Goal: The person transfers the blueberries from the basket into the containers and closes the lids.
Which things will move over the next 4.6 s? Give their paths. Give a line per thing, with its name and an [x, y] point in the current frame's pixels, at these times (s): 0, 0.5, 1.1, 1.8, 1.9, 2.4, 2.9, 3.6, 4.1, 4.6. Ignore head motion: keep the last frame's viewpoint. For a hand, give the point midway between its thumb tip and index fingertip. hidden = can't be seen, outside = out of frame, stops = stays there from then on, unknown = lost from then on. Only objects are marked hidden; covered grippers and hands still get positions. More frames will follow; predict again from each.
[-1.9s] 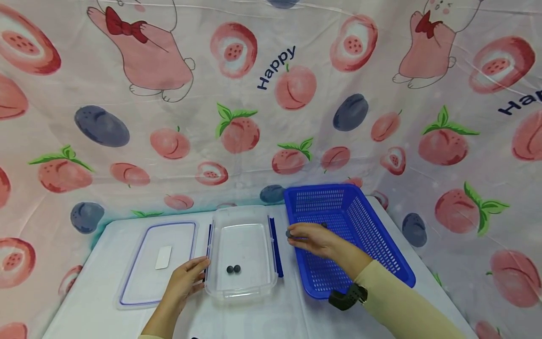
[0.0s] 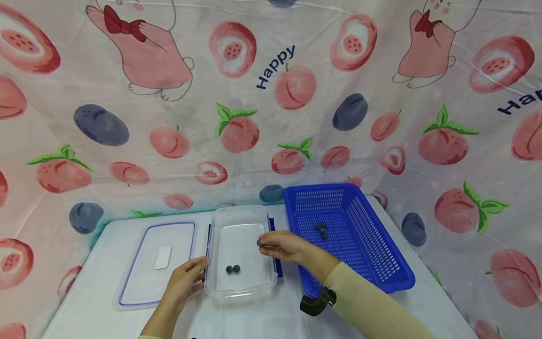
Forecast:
dark blueberry: [259, 243] [257, 242] [249, 241] [243, 244] [241, 244] [238, 252] [237, 258] stops
right hand: [261, 241] [258, 239] [252, 239] [244, 242] [242, 243] [239, 251] [238, 257] stops

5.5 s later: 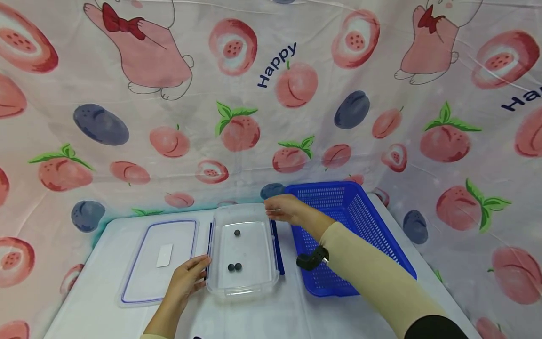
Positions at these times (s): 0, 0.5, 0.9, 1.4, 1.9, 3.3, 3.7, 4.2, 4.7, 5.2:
right hand: [267, 205] [320, 205] [328, 222] [330, 230] [329, 231] [331, 223] [326, 223] [323, 224] stops

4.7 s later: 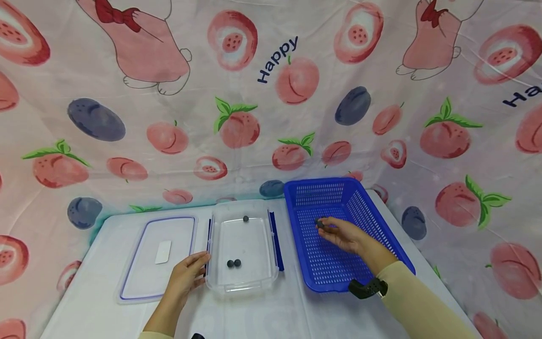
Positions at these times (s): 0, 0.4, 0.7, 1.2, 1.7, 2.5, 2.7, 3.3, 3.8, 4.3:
dark blueberry: [319, 226] [319, 226] [317, 227] [314, 229] [310, 231] [302, 231] [299, 231] [294, 230] [289, 231] [284, 232]
right hand: [322, 221] [321, 222] [318, 223] [317, 225] [313, 227] [304, 227] [301, 227] [296, 228] [292, 227] [286, 229]

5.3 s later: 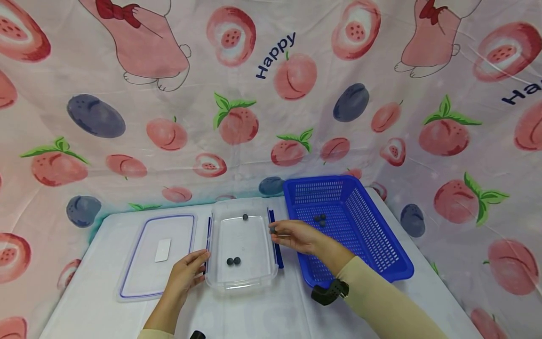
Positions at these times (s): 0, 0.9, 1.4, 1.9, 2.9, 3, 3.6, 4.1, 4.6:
dark blueberry: [272, 231] [260, 235] [253, 237] [243, 240] [239, 246] [239, 247] [239, 250] [220, 250] [220, 250]
right hand: [273, 228] [262, 232] [253, 234] [243, 237] [239, 245] [239, 246] [240, 250] [240, 245] [267, 204]

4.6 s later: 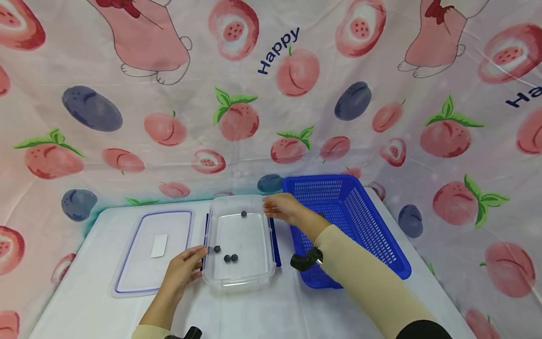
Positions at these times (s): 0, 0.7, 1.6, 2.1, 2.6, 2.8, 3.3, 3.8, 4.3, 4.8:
dark blueberry: [321, 222] [321, 222] [322, 222] [322, 223] [323, 220] [323, 218] [316, 219] [313, 221] [311, 222] [308, 223]
right hand: [265, 202] [323, 210] [322, 221] [324, 220] [323, 217] [322, 216] [316, 215] [313, 216] stops

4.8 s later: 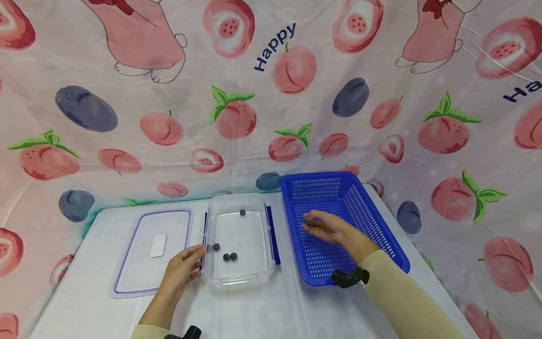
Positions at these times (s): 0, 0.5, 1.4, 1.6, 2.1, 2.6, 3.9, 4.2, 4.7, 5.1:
dark blueberry: [306, 221] [302, 222] [295, 223] [293, 222] [285, 222] [274, 226] [256, 233] [252, 235] [247, 237] [243, 233]
right hand: [308, 217] [303, 217] [295, 217] [293, 217] [286, 216] [275, 220] [257, 229] [253, 230] [246, 232] [243, 229]

